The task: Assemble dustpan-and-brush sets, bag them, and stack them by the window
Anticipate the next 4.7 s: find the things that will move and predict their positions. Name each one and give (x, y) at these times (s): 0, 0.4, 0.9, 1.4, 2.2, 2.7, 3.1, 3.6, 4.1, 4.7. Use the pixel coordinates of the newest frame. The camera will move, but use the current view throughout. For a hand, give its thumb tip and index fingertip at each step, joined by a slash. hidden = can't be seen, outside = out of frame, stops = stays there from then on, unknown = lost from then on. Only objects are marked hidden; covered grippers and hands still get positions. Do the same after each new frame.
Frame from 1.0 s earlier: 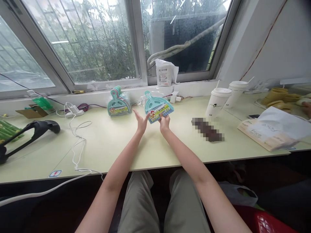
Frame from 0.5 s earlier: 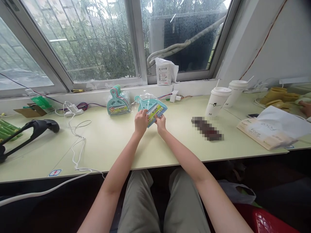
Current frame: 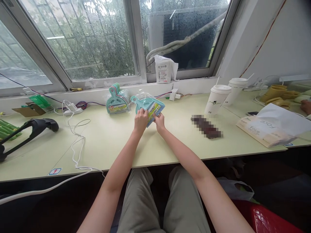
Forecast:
teal dustpan-and-brush set in clear bag: (150, 108) (149, 108) (151, 108) (145, 111) (141, 116) (144, 112) (153, 106) (153, 107) (153, 105) (147, 108)
left hand: (147, 114)/(149, 112) (148, 114)/(149, 110) (149, 116)/(152, 111) (149, 115)/(152, 107) (145, 114)/(147, 108) (150, 115)/(154, 106) (148, 110)/(129, 105) (146, 111)/(145, 108) (140, 108)/(148, 107) unknown
right hand: (153, 113)/(154, 113) (152, 114)/(153, 113) (154, 113)/(155, 113) (149, 114)/(151, 113) (146, 117)/(148, 115) (149, 114)/(151, 112) (157, 110)/(159, 109) (156, 110)/(158, 109) (158, 109)/(159, 108) (153, 111)/(154, 110)

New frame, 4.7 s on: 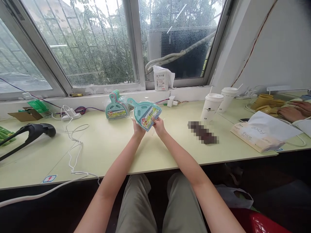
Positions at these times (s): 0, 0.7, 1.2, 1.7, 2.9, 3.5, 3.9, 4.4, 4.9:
teal dustpan-and-brush set in clear bag: (146, 114) (153, 112) (143, 117) (147, 120) (149, 116) (154, 113) (147, 104) (146, 100) (147, 100)
right hand: (152, 117)/(152, 116) (157, 117)/(158, 115) (160, 120)/(157, 118) (158, 119)/(157, 120) (160, 119)/(161, 117) (163, 117)/(162, 115) (155, 108)/(155, 107) (154, 104)/(157, 101) (158, 103)/(160, 102)

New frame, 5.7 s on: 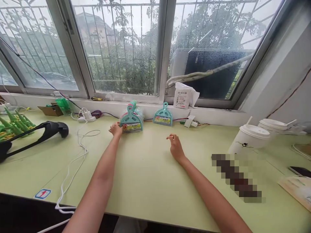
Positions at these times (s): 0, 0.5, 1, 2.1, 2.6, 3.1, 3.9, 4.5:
teal dustpan: (130, 120) (145, 125) (163, 131) (164, 142) (157, 150) (173, 140) (163, 132) (174, 136)
small teal brush with blue bristles: (130, 122) (145, 127) (165, 133) (165, 143) (159, 150) (174, 141) (165, 134) (172, 142)
colorful label card: (132, 127) (147, 131) (169, 138) (172, 149) (168, 153) (181, 146) (200, 142) (215, 140)
clear plastic bag: (130, 120) (145, 125) (164, 132) (163, 140) (151, 143) (110, 136) (112, 139) (112, 139)
right hand: (175, 144)/(167, 139) (177, 145)/(170, 141) (171, 142)/(170, 145) (174, 141)/(177, 140) (169, 143)/(170, 140) (184, 141)/(187, 140) unknown

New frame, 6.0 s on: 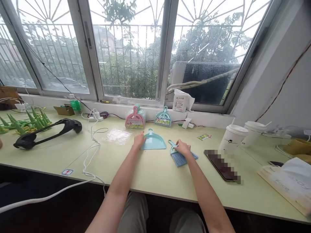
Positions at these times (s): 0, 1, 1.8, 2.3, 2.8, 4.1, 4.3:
teal dustpan: (153, 141) (175, 146) (173, 146) (157, 134) (157, 134) (160, 137) (162, 137)
small teal brush with blue bristles: (181, 155) (176, 146) (174, 148) (158, 137) (158, 136) (160, 138) (162, 140)
colorful label card: (204, 137) (204, 137) (204, 137) (204, 137) (185, 129) (165, 140) (167, 140)
left hand: (146, 137)/(144, 134) (162, 144)/(166, 141) (167, 139)/(166, 137) (155, 134)/(153, 134) (153, 133)/(152, 133) (157, 135)/(157, 135) (158, 137)/(158, 137)
right hand: (177, 148)/(177, 145) (170, 145)/(167, 142) (171, 138)/(172, 133) (187, 139)/(191, 134) (185, 137)/(185, 137) (168, 132)/(167, 131) (170, 135)/(169, 134)

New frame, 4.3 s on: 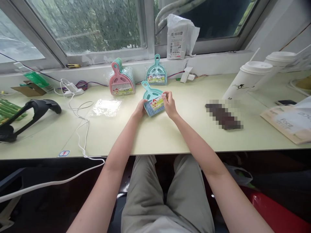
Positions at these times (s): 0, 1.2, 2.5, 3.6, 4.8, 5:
teal dustpan: (154, 100) (156, 100) (157, 99) (160, 96) (161, 104) (158, 104)
small teal brush with blue bristles: (155, 102) (157, 102) (158, 100) (161, 97) (162, 105) (159, 105)
colorful label card: (158, 102) (160, 109) (162, 106) (164, 102) (166, 106) (163, 107)
clear plastic bag: (105, 107) (105, 107) (105, 107) (115, 105) (129, 100) (130, 95)
left hand: (149, 100)/(150, 100) (155, 107)/(154, 100) (153, 106)/(152, 98) (136, 107)/(138, 106) (134, 105)/(136, 105) (138, 101)/(140, 102)
right hand: (163, 94)/(161, 94) (161, 104)/(161, 97) (174, 94)/(180, 90) (164, 100)/(167, 98) (167, 105)/(166, 101) (164, 104)/(164, 102)

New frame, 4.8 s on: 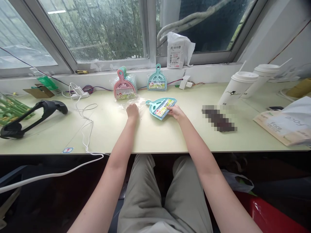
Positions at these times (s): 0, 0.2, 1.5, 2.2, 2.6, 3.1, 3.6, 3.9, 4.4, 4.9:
teal dustpan: (161, 107) (159, 107) (161, 97) (161, 94) (164, 94) stops
small teal brush with blue bristles: (162, 108) (160, 108) (162, 98) (162, 95) (165, 94) (166, 95) stops
colorful label card: (165, 108) (163, 109) (164, 103) (165, 100) (167, 99) (167, 100) stops
clear plastic bag: (132, 104) (133, 99) (150, 92) (153, 84) (155, 83) (157, 86) (158, 88) (161, 88) (160, 88) (162, 90)
left hand: (136, 107)/(138, 108) (140, 104)/(142, 105) (159, 105)/(158, 102) (160, 103)/(159, 99) (162, 103)/(156, 98) (157, 102)/(157, 104) (159, 104)/(159, 105) (161, 107)/(161, 109) (158, 106)/(161, 104) (154, 96)/(147, 90)
right hand: (166, 108)/(166, 105) (164, 108)/(164, 105) (165, 102)/(166, 100) (166, 99)/(167, 98) (168, 99)/(169, 98) (167, 100)/(169, 99) (168, 101)/(169, 99) stops

